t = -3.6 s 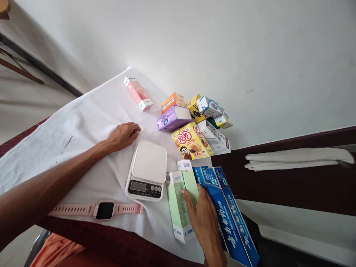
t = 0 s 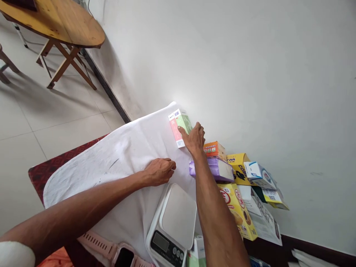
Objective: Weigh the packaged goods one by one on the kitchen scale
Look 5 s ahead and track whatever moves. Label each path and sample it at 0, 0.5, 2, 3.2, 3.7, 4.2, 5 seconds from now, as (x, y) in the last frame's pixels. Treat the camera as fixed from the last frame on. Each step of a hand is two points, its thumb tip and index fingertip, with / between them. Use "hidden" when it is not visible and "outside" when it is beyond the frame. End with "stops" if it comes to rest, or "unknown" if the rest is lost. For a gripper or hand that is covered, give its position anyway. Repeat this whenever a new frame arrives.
green and white toothpaste box: (197, 256) (197, 256) outside hidden outside (190, 212) (203, 211)
right hand: (179, 128)/(193, 124) (211, 244)/(218, 232) outside unknown

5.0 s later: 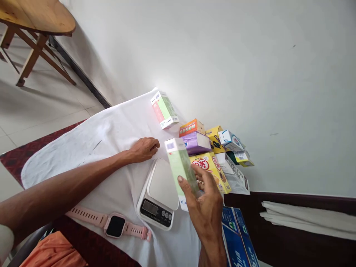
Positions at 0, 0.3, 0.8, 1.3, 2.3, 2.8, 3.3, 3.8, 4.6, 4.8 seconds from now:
green and white toothpaste box: (182, 172) (179, 115) (171, 105) (174, 104) stops
blue toothpaste box: (246, 239) (246, 239) (246, 239) (246, 239) (235, 226) (177, 185) (180, 190) (190, 177) (151, 118) (151, 117)
right hand: (182, 176)/(191, 165) (178, 120)/(185, 114) (167, 109)/(177, 101) (184, 191)/(193, 180) (210, 227)/(228, 215) (170, 191)/(182, 179) (176, 198)/(192, 183) (185, 186)/(200, 173) (150, 124)/(157, 116) (152, 127)/(161, 118)

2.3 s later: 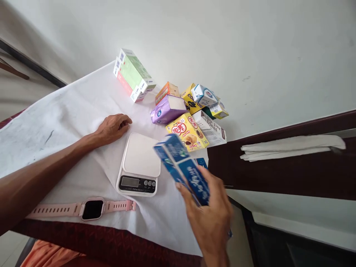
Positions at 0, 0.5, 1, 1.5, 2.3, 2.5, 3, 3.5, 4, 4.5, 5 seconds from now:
blue toothpaste box: (186, 174) (138, 154) (141, 157) (149, 141) (115, 94) (113, 94) (117, 97) (120, 96) stops
blue toothpaste box: (201, 165) (201, 165) (201, 165) (201, 165) (201, 165) (201, 165) (201, 165) (201, 165) (201, 165) (201, 165) (215, 196)
left hand: (127, 127)/(131, 125) (127, 126)/(131, 126) (126, 126)/(130, 125) (125, 127)/(130, 127) (125, 127)/(128, 129) (125, 127)/(129, 128) (124, 119)/(119, 100) unknown
right hand: (182, 182)/(197, 166) (143, 163)/(154, 148) (148, 167)/(162, 148) (152, 153)/(167, 135) (114, 101)/(120, 91) (116, 103)/(125, 91) (141, 131)/(141, 132) (146, 138)/(140, 140) (148, 144)/(144, 142) (208, 165)/(227, 159) (205, 175)/(217, 173)

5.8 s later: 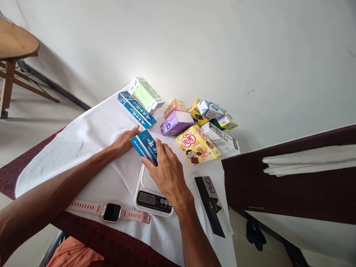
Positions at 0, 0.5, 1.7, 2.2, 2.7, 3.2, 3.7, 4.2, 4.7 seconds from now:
blue toothpaste box: (151, 152) (151, 159) (150, 110) (136, 104) (143, 104) stops
black and silver R&O box: (214, 206) (214, 206) (214, 206) (214, 206) (214, 206) (214, 206) (219, 202) (163, 164) (177, 181)
right hand: (142, 157)/(154, 140) (145, 169)/(156, 146) (151, 128)/(167, 119) (139, 113)/(149, 107) (145, 123)/(156, 113) (176, 163)/(177, 155) (208, 194)/(216, 195) (153, 171)/(159, 153) (199, 164)/(192, 158)

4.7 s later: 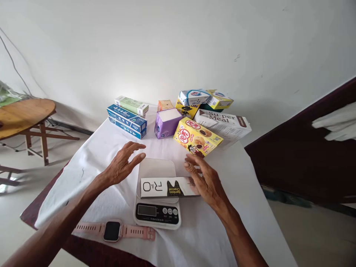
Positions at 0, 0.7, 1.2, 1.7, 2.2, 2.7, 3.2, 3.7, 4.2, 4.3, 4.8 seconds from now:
black and silver R&O box: (170, 187) (171, 188) (120, 120) (127, 111) (123, 110) stops
yellow snack box: (198, 138) (198, 138) (198, 138) (198, 138) (198, 138) (200, 140) (174, 152) (158, 166) (138, 158) (122, 146) (99, 130)
left hand: (144, 154)/(146, 149) (170, 203)/(170, 180) (113, 127)/(120, 116) (119, 114)/(126, 107) (178, 123)/(187, 113) (193, 135)/(202, 129) (173, 155)/(175, 139) (157, 176)/(162, 152) (131, 162)/(128, 148) (114, 151)/(110, 137) (95, 133)/(90, 125)
right hand: (185, 162)/(184, 157) (191, 162)/(176, 163) (184, 163)/(173, 165) (185, 162)/(174, 166) (190, 162)/(178, 171) (191, 163)/(183, 174) (187, 163)/(179, 172) (180, 166)/(175, 166) (179, 167)/(175, 165) stops

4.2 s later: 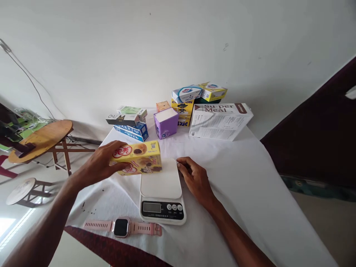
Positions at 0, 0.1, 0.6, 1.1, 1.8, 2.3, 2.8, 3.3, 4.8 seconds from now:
yellow snack box: (136, 158) (122, 149) (105, 138) (104, 137) (101, 136) stops
white Super Meal box: (220, 122) (220, 122) (220, 122) (220, 122) (220, 122) (223, 119) (224, 120) (196, 117) (151, 170)
left hand: (129, 162)/(127, 150) (115, 154)/(112, 142) (102, 142)/(98, 136) (103, 138)/(100, 133) (149, 121)/(146, 110) (204, 121)/(207, 104) (206, 126)/(204, 107) (187, 125)/(174, 112) (139, 182)/(138, 149)

